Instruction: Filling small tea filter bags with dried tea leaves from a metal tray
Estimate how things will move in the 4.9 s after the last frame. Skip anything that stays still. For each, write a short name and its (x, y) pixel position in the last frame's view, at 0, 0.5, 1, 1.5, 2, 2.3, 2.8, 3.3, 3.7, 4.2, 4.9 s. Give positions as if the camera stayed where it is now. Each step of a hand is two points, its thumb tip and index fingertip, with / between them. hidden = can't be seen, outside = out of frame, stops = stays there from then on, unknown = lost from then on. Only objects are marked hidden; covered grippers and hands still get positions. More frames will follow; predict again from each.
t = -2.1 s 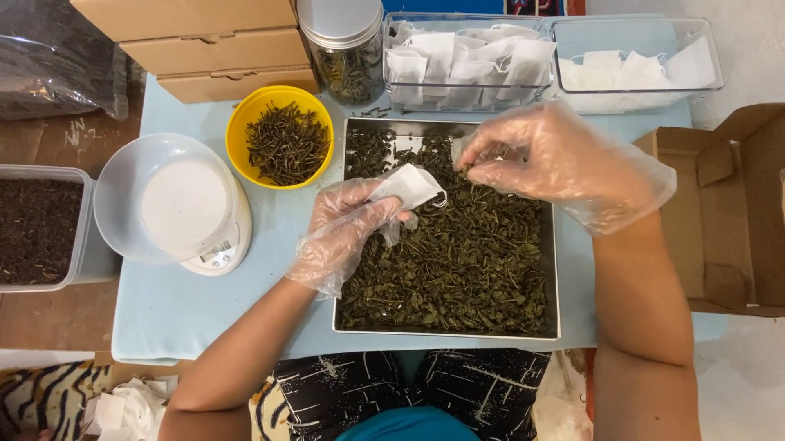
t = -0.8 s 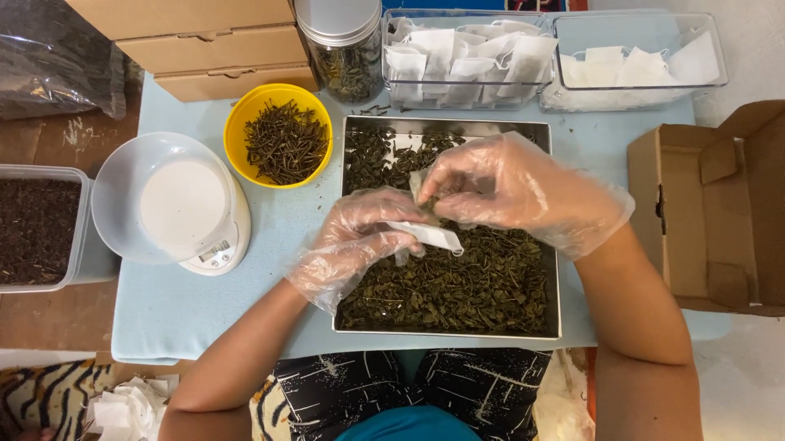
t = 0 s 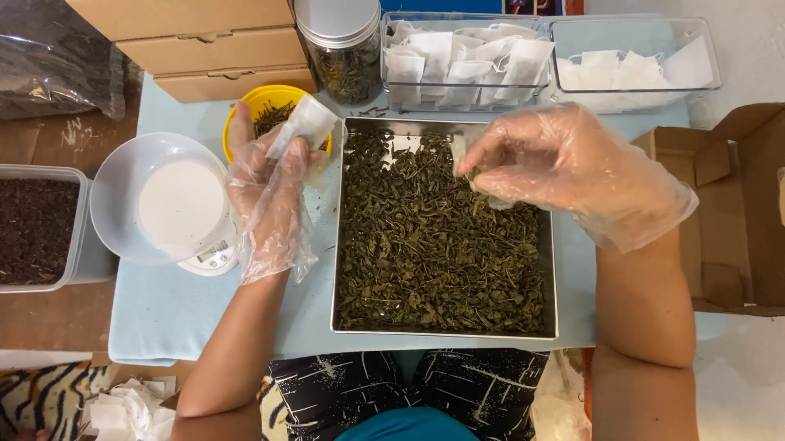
white tea filter bag: (304, 126) (345, 146) (390, 187) (391, 190) (383, 189) (393, 210) (392, 222) (389, 193) (394, 187) (397, 187) (397, 192)
left hand: (297, 147)/(249, 107) (331, 164)/(323, 154) (374, 202)/(384, 178) (376, 204)/(388, 177) (385, 208)/(387, 190) (382, 199)/(391, 191) (393, 201)/(406, 189) (398, 217)/(404, 190) (390, 203)/(392, 178) (395, 202)/(397, 175) (397, 212)/(407, 186)
right hand: (484, 182)/(462, 174) (454, 148)/(444, 131) (423, 166)/(424, 160) (414, 181)/(419, 173) (412, 182)/(413, 172) (405, 199)/(396, 192) (402, 223)/(406, 217) (417, 189)/(417, 194) (474, 178)/(470, 181) (465, 186)/(464, 184) (425, 176)/(427, 180)

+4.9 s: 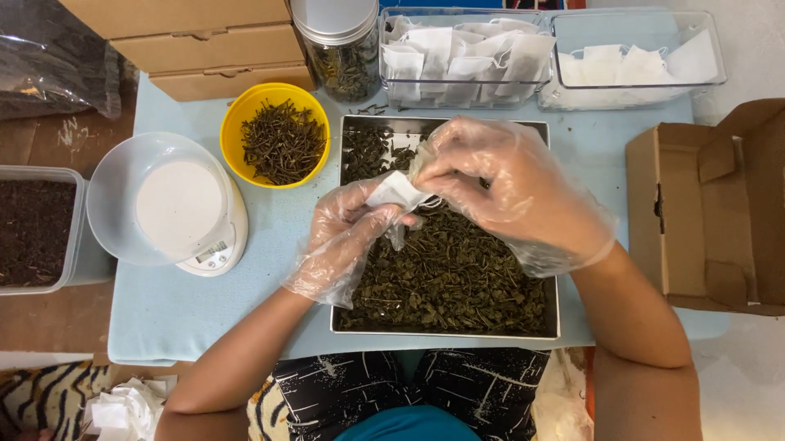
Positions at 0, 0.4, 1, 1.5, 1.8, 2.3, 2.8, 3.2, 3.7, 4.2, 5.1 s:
white tea filter bag: (396, 192) (394, 193) (389, 194) (397, 206) (388, 209) (155, 208) (169, 213) (169, 213) (169, 213) (184, 206) (372, 243)
left hand: (397, 212)/(407, 187) (396, 217)/(401, 186) (399, 218)/(401, 195) (403, 219)/(405, 203) (394, 226)/(393, 206) (158, 203)/(155, 214) (74, 169)/(49, 155) (48, 137)/(38, 130) (83, 154)/(68, 145) (164, 195)/(152, 192) (357, 236)/(359, 230)
right hand: (425, 176)/(427, 180) (410, 212)/(402, 190) (406, 185)/(412, 187) (409, 198)/(406, 201) (409, 189)/(411, 199) (415, 182)/(415, 176) (424, 168)/(421, 165) (424, 169)/(420, 164) (422, 171)/(418, 167) (423, 178)/(417, 169) (392, 236)/(397, 230)

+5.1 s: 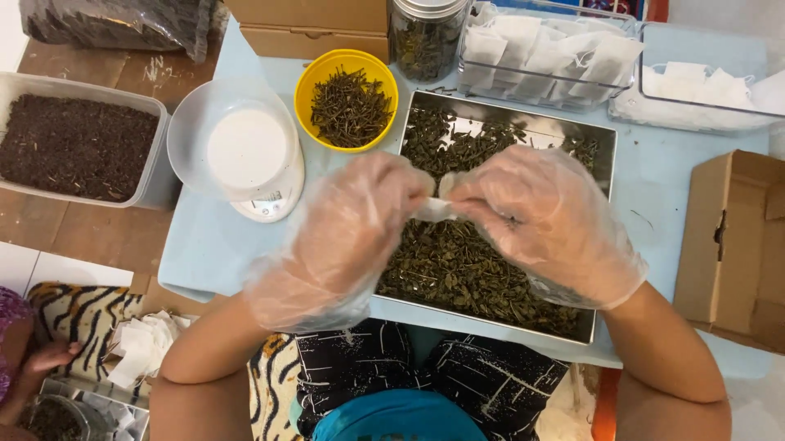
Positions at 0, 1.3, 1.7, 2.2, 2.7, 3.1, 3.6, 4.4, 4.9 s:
white tea filter bag: (433, 209) (238, 146) (240, 148) (240, 148) (240, 148) (242, 150) (247, 149) (596, 69) (598, 34)
left hand: (421, 200)/(425, 194) (215, 131)/(213, 131) (197, 118)/(198, 111) (196, 113)/(198, 109) (194, 112)/(196, 109) (233, 142)/(206, 125) (238, 140)/(218, 141) (468, 219)/(480, 131) (449, 135)/(453, 122)
right hand: (457, 203)/(465, 198) (467, 173)/(470, 166) (468, 173)/(471, 165) (470, 174)/(473, 164) (470, 174)/(473, 163) (470, 176)/(472, 165) (472, 175)/(475, 164) (674, 49)/(645, 69) (647, 10)/(625, 5)

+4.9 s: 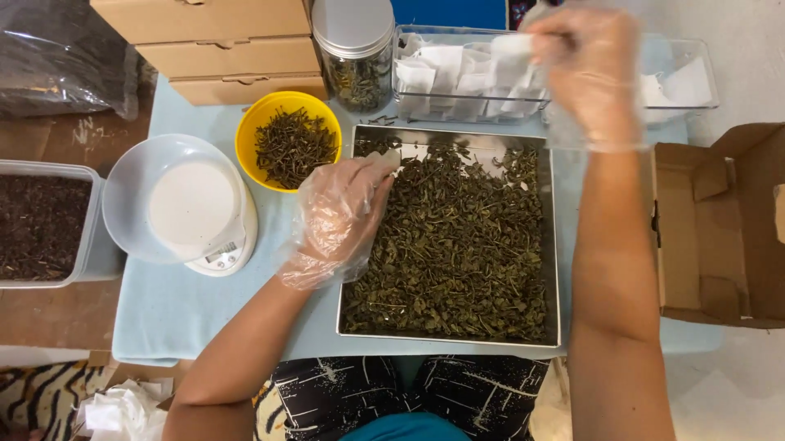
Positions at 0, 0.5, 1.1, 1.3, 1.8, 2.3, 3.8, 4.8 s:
white tea filter bag: (512, 59) (489, 77) hidden hidden hidden hidden hidden hidden
white tea filter bag: hidden hidden hidden hidden hidden (458, 158) (381, 176) (388, 179)
left hand: (388, 170)/(389, 159) (381, 166)/(387, 157) (380, 171)/(387, 157) (379, 169)/(390, 155) (381, 172)/(387, 159) (402, 213)/(398, 165) (389, 194)/(389, 198) (390, 197)/(388, 204)
right hand: (549, 34)/(528, 33) (520, 63)/(503, 70) (594, 99)/(622, 86) (600, 85)/(619, 88) (618, 87)/(625, 85) (487, 143)/(477, 139) (409, 205)/(401, 200) (418, 201)/(408, 201)

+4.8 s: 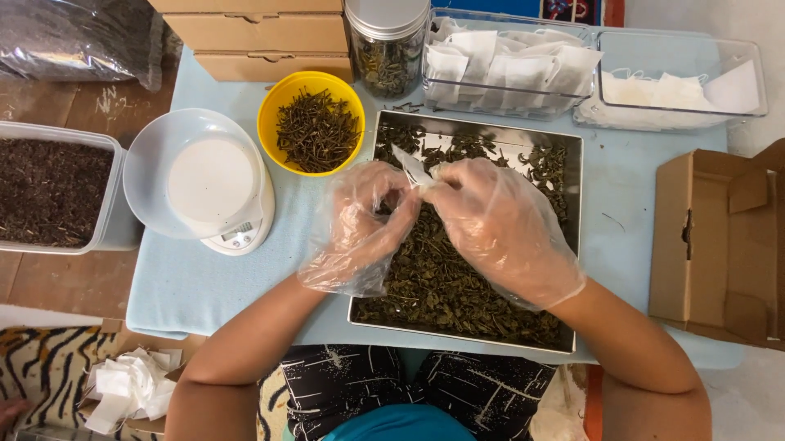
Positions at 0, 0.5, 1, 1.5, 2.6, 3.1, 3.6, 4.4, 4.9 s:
white tea filter bag: (413, 169) (425, 187) (429, 192) (423, 187) (424, 191) (422, 188) (421, 189) (432, 201) (431, 203)
left hand: (415, 188)/(412, 195) (434, 206)/(414, 168) (399, 197)/(433, 193) (423, 190)/(431, 168) (432, 184)/(447, 158) (426, 189)/(436, 170) (425, 190)/(429, 169) (436, 202)/(432, 177) (437, 203)/(437, 184)
right hand: (441, 194)/(432, 193) (434, 202)/(435, 193) (441, 197)/(439, 188) (509, 176)/(507, 170) (486, 196)/(478, 189) (465, 174)/(467, 186) (494, 201)/(491, 205) (469, 214)/(469, 214) (454, 208)/(455, 199)

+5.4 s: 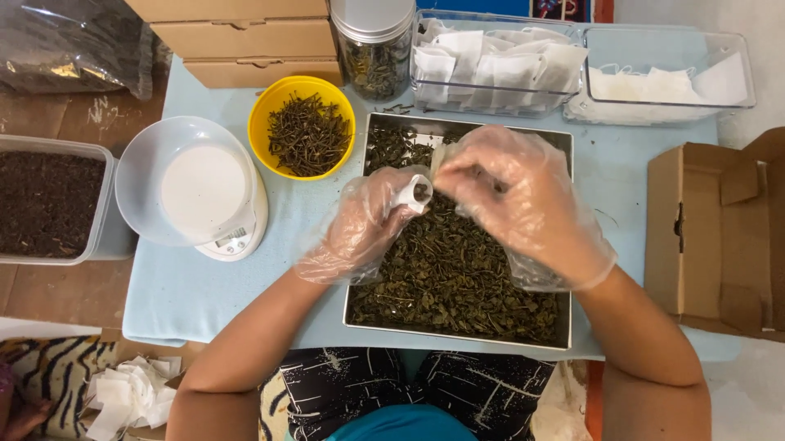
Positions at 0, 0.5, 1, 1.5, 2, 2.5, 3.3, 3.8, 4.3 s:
white tea filter bag: (413, 194) (407, 190) (415, 202) (424, 213) (425, 205) (424, 186) (425, 188) (433, 196) (421, 186)
left hand: (421, 203)/(425, 188) (421, 210)/(420, 175) (412, 190)/(416, 191) (422, 198)/(424, 195) (429, 204)/(420, 170) (412, 198)/(413, 172) (409, 201)/(415, 178) (431, 204)/(434, 172) (418, 199)/(426, 178)
right hand: (437, 184)/(439, 178) (440, 183)/(436, 174) (438, 205)/(424, 202) (443, 213)/(428, 215) (445, 218)/(438, 227) (484, 166)/(470, 166) (505, 179)/(498, 180) (476, 188)/(475, 189) (465, 171)/(466, 168)

